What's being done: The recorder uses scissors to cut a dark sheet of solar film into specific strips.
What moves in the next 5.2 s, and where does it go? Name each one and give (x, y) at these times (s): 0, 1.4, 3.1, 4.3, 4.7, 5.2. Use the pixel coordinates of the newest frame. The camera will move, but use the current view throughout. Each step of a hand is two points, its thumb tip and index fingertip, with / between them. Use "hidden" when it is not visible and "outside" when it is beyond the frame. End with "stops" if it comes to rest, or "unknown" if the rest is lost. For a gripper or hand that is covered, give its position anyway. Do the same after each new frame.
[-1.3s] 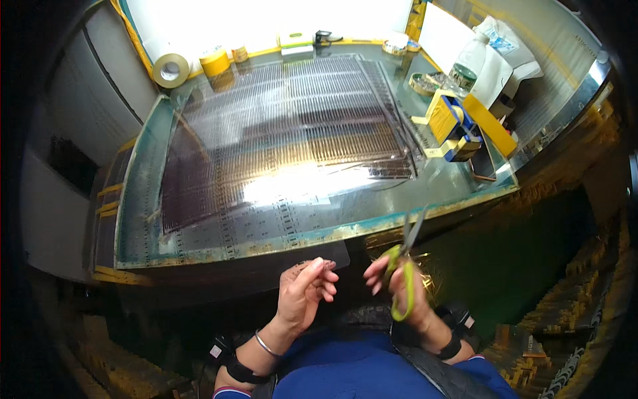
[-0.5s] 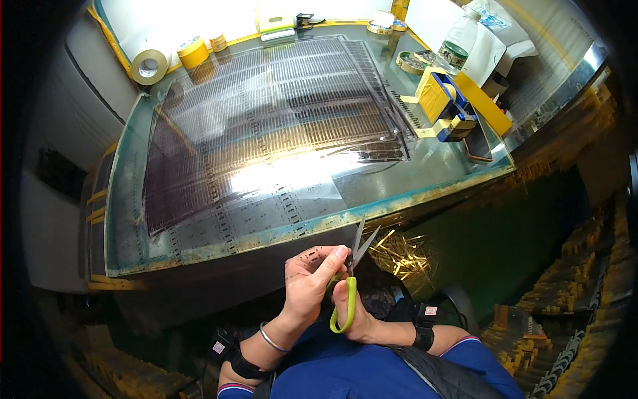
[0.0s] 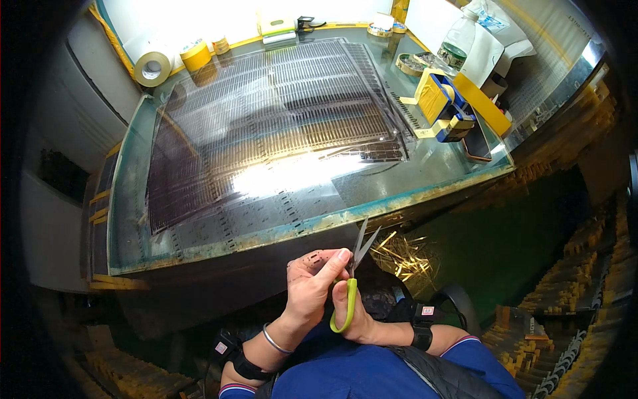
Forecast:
green-handled scissors: (352, 275) (357, 291) (372, 281) (376, 258) (382, 245) (389, 231)
clear film sheet with black dashed markings: (241, 192) (231, 210) (244, 226) (256, 230) (262, 227) (271, 220)
left hand: (343, 254)/(348, 255) (325, 265)/(333, 264) (360, 312)/(361, 320) (372, 336)/(370, 341) (375, 341)/(372, 345) (378, 345)/(373, 349)
right hand: (338, 285)/(328, 270) (344, 309)/(358, 318) (356, 294)/(366, 305) (361, 266)/(371, 282) (366, 253)/(375, 272) (375, 240)/(380, 257)

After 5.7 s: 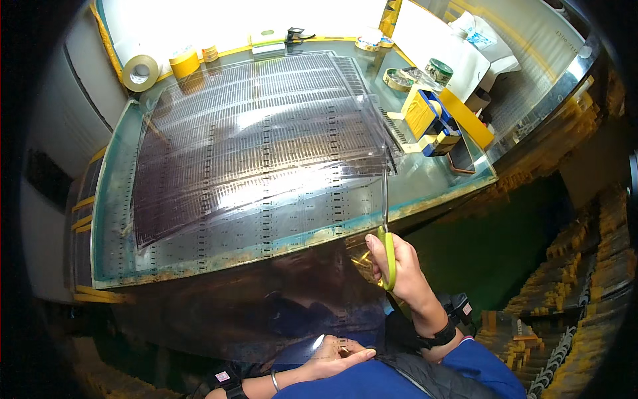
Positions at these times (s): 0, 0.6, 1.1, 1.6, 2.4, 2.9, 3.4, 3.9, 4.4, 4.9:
green-handled scissors: (387, 230) (398, 217) (406, 206) (416, 191) (421, 160) (328, 292) (339, 291) (340, 298) (369, 278) (382, 248)
clear film sheet with black dashed markings: (267, 229) (276, 225) (283, 221) (287, 217) (276, 213) (211, 199) (218, 207) (218, 209) (197, 207) (203, 194)
left hand: (373, 353)/(367, 358) (374, 355)/(367, 361) (374, 357)/(366, 364) (376, 356)/(366, 363) (355, 349)/(349, 354) (209, 311)/(224, 302) (323, 270)/(327, 279) (320, 284)/(324, 293) (215, 318)/(210, 304) (109, 313)/(104, 302)
right hand: (371, 237)/(375, 256) (381, 224)/(384, 244) (392, 212)/(393, 234) (401, 196)/(403, 220) (406, 165)/(406, 191) (314, 303)/(317, 318) (336, 304)/(313, 305) (342, 316)/(320, 317) (354, 290)/(344, 294) (354, 262)/(354, 263)

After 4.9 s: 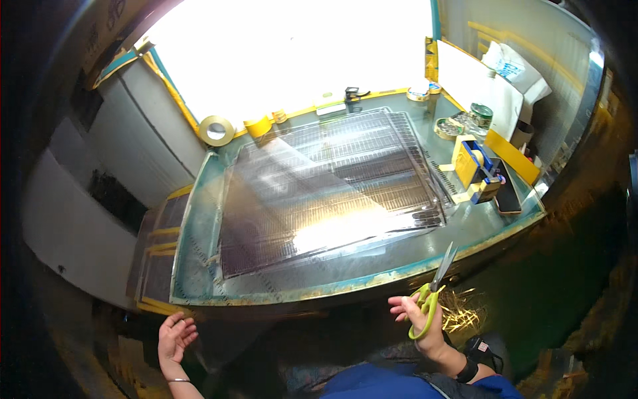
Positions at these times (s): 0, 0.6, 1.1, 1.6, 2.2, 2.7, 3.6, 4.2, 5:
green-handled scissors: (433, 289) (421, 282) (393, 326) (396, 320) (396, 322) (417, 318) (409, 289) (390, 322) (391, 327)
clear film sheet with black dashed markings: (284, 239) (307, 245) (302, 246) (308, 248) (308, 250) (304, 246) stops
left hand: (183, 322)/(179, 313) (324, 347)/(322, 343) (377, 301)/(382, 305) (389, 305)/(393, 309) (388, 306)/(394, 312) (373, 321)/(378, 325) (268, 323)/(279, 317) (367, 307)/(373, 309) (369, 315)/(375, 316)
right hand: (408, 301)/(409, 302) (392, 296)/(396, 297) (383, 334)/(370, 332) (387, 328)/(377, 325) (385, 330)/(374, 328) (409, 326)/(399, 338) (372, 306)/(376, 303) (381, 331)/(364, 337) (388, 335)/(371, 344)

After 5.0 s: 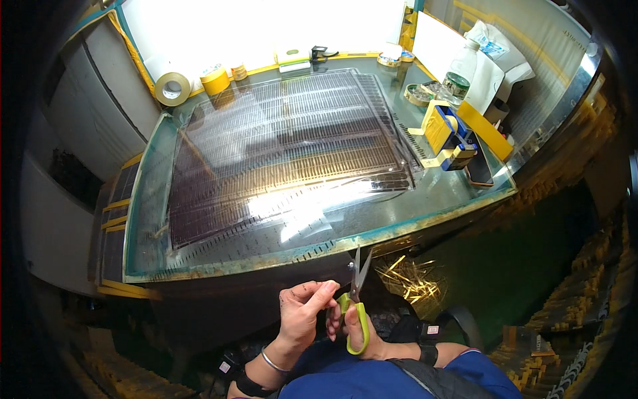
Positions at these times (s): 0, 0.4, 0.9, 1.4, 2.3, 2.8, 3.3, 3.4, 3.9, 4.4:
green-handled scissors: (355, 299) (371, 297) (374, 291) (391, 211) hidden hidden hidden hidden hidden (390, 191)
clear film sheet with black dashed markings: (249, 204) (238, 203) (177, 194) (247, 173) (252, 160) stops
left hand: (331, 286)/(337, 286) (287, 295)/(294, 298) (148, 315)/(133, 302) (149, 237)/(142, 220) outside outside outside outside unknown
right hand: (353, 308)/(334, 317) (366, 306)/(352, 318) (360, 298)/(350, 305) (382, 221)/(397, 206) (411, 168)/(406, 155) unknown

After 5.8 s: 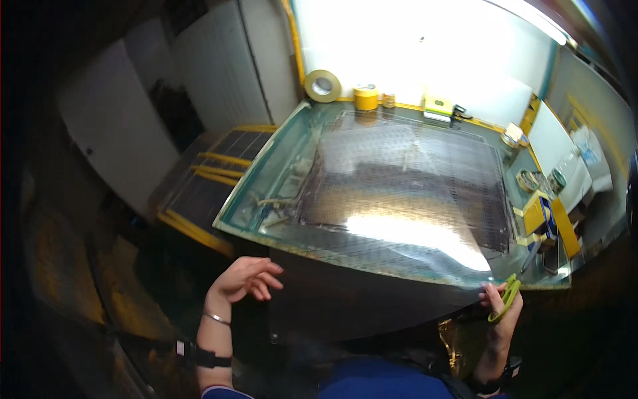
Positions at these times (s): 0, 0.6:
translucent film sheet with fine pattern: (384, 237) (367, 228)
left hand: (264, 255)/(277, 269) (289, 266)/(295, 259)

